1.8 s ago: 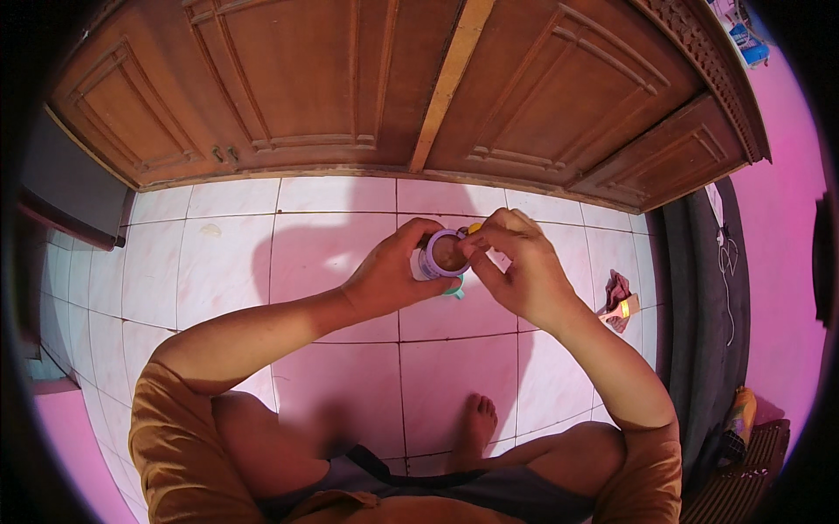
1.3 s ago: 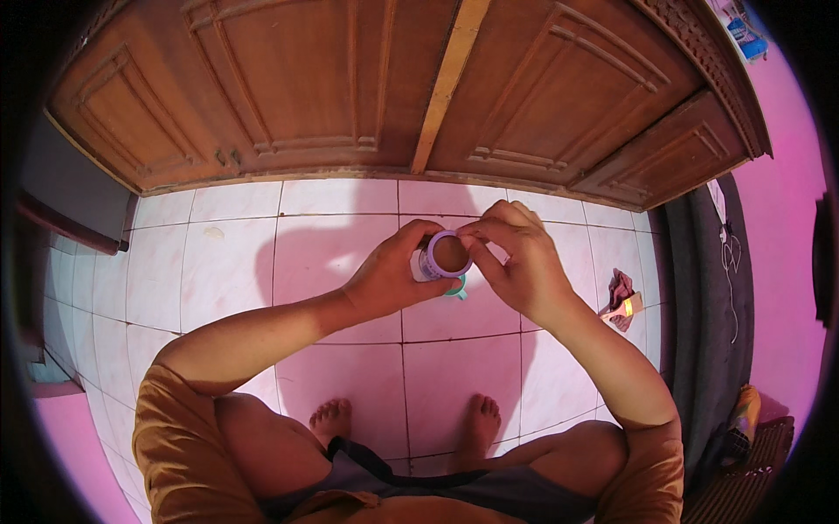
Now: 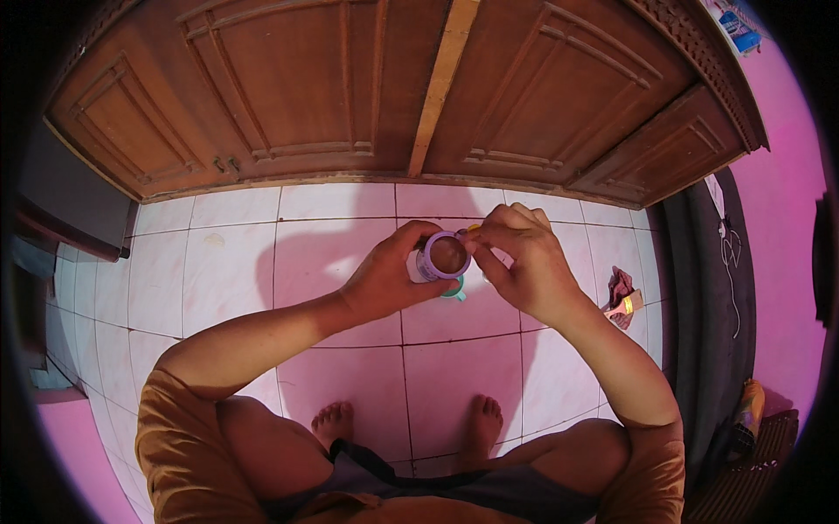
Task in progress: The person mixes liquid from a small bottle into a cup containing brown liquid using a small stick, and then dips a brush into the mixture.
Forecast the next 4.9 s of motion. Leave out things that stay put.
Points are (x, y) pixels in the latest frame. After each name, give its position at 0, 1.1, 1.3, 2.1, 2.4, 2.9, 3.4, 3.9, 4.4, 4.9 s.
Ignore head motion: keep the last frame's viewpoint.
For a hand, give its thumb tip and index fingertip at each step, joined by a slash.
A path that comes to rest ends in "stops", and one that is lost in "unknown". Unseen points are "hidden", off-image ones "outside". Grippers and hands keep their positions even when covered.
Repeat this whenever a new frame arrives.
right hand: (473, 254)/(470, 251) (462, 250)/(460, 243) (464, 245)/(462, 234) (453, 262)/(452, 258) (458, 248)/(455, 243) (465, 251)/(461, 247) (467, 239)/(466, 234) (457, 255)/(452, 246) (452, 255)/(452, 248) (460, 238)/(459, 233)

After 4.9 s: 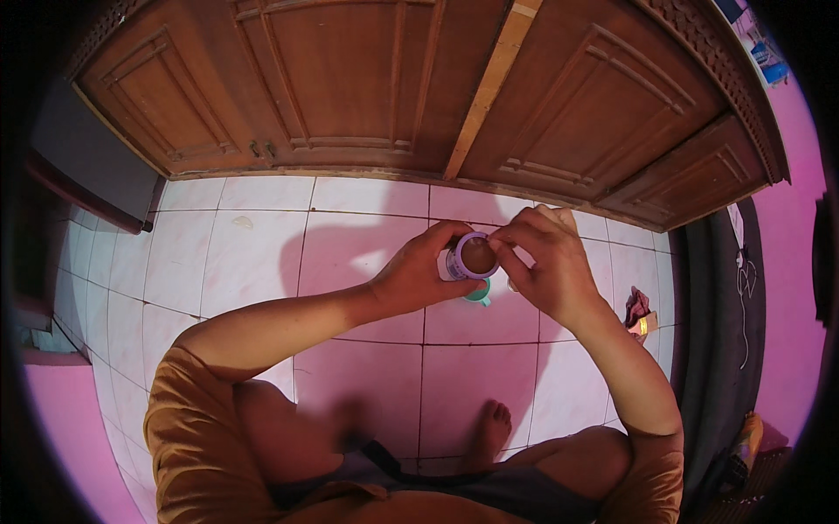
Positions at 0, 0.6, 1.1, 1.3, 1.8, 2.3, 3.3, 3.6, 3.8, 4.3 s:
thin stirring stick: (488, 240) (491, 240) (493, 239) (496, 240) (506, 243) (519, 238) hidden hidden hidden hidden
right hand: (500, 245)/(500, 240) (489, 263)/(492, 261) (506, 247)/(507, 243) (494, 256)/(493, 251) (525, 245)/(524, 240) (556, 237)/(560, 239) (503, 242)/(503, 238) (505, 245)/(505, 241) (509, 265)/(507, 259) (507, 251)/(504, 245)

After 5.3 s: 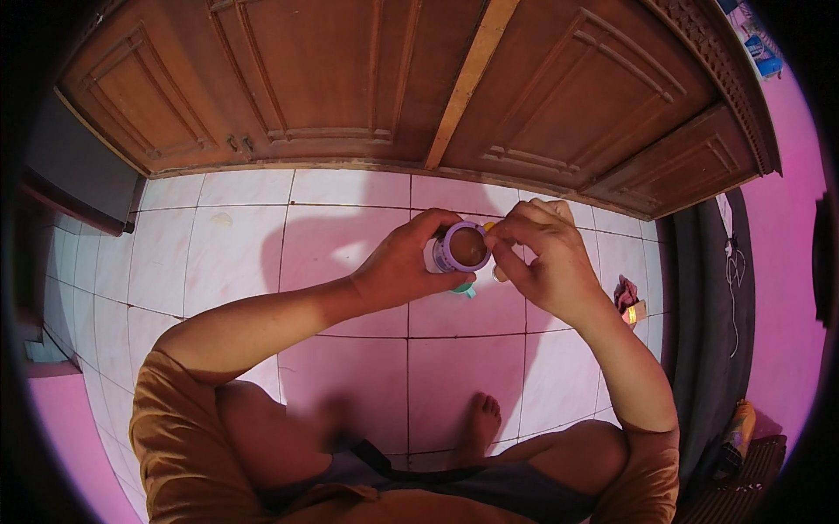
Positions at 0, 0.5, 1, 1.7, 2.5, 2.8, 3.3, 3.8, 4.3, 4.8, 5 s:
thin stirring stick: (482, 236) (493, 233) (510, 223) hidden hidden hidden (486, 236) (496, 238) (508, 241) (515, 240) hidden
right hand: (492, 253)/(490, 248) (515, 232)/(514, 228) (546, 223)/(550, 222) (496, 248)/(496, 245) (487, 249)/(485, 243) (487, 243)/(488, 238) (503, 248)/(501, 246) (485, 265)/(485, 259) (531, 248)/(531, 237) (548, 243)/(546, 234) (513, 250)/(515, 242)

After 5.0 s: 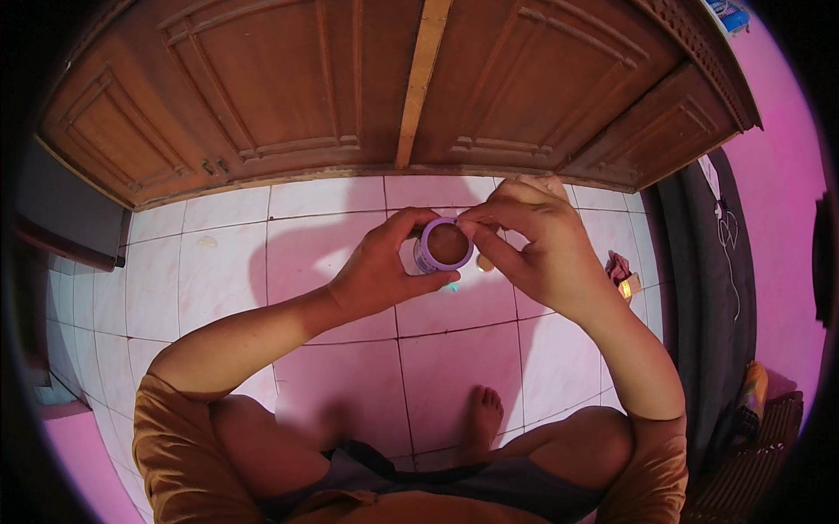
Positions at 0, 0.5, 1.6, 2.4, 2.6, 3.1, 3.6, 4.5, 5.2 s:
right hand: (477, 234)/(478, 226) (472, 238)/(474, 234) (456, 238)/(456, 230) (461, 233)/(463, 227) (464, 243)/(466, 237) (490, 218)/(487, 216) (505, 212)/(504, 213) (509, 216)/(512, 213) (507, 204)/(507, 205)

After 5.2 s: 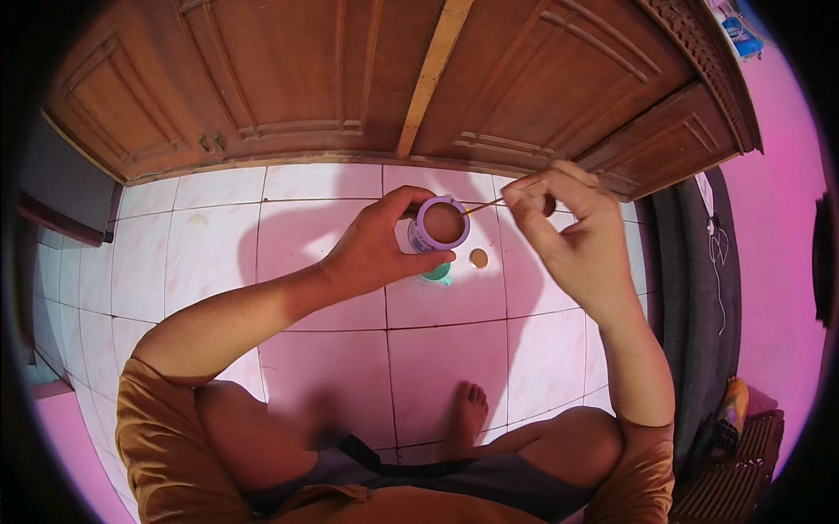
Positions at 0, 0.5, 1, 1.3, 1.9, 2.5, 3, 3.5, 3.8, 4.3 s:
small purple paint can: (439, 225) (437, 230) (429, 230) (417, 226) (405, 216) (397, 215) (385, 218) stops
thin stirring stick: (482, 206) (461, 211) (433, 210) (423, 211) (418, 210) (406, 207) stops
small dark bottle with red label: hidden hidden hidden hidden hidden (448, 219) (448, 219) (451, 218) (460, 205) (419, 235)
yellow bottle cap: (467, 211) (467, 211) (467, 211) (467, 211) (467, 211) (467, 211) (467, 211) (465, 211) (477, 197) (439, 207)
left hand: (448, 260)/(439, 201) (444, 262)/(436, 206) (435, 262)/(428, 209) (424, 256)/(416, 209) (411, 243)/(403, 204) (403, 241)/(395, 204) (392, 239)/(381, 206) (389, 243)/(380, 209) (384, 244)/(372, 193) (439, 268)/(430, 222)
right hand: (518, 203)/(518, 203) (480, 212)/(479, 208) (445, 208)/(450, 206) (435, 208)/(441, 206) (424, 208)/(426, 192) (447, 192)/(445, 171) (457, 231)/(471, 205) (459, 228)/(468, 212) (470, 216)/(484, 207) (426, 235)/(447, 219)

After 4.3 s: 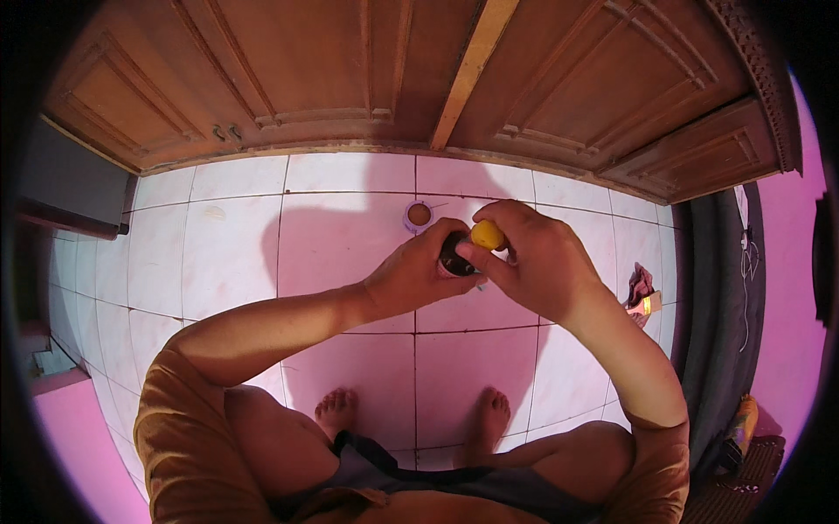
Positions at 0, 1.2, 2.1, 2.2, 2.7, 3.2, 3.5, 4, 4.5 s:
small dark bottle with red label: (459, 254) (471, 274) (448, 252) (443, 247) (433, 255) (457, 268) (469, 278) (465, 267) (437, 231)
yellow bottle cap: (488, 234) (522, 278) (533, 263) (528, 288) (504, 308) (509, 314) stops
translucent inner bottle stopper: hidden hidden (471, 224) (465, 218) (448, 230) (484, 248) hidden hidden hidden
left hand: (477, 283)/(469, 232) (487, 307)/(482, 251) (467, 285)/(456, 234) (460, 278)/(449, 227) (445, 282)/(440, 243) (468, 299)/(463, 251) (477, 310)/(481, 265) (477, 296)/(480, 239) (463, 261)/(465, 199)
right hand: (467, 256)/(491, 236) (507, 278)/(518, 238) (520, 268)/(523, 260) (529, 278)/(520, 274) (505, 303)/(504, 299) (516, 265)/(532, 261) (480, 263)/(503, 256) (464, 236)/(492, 234) (427, 172)/(463, 176)

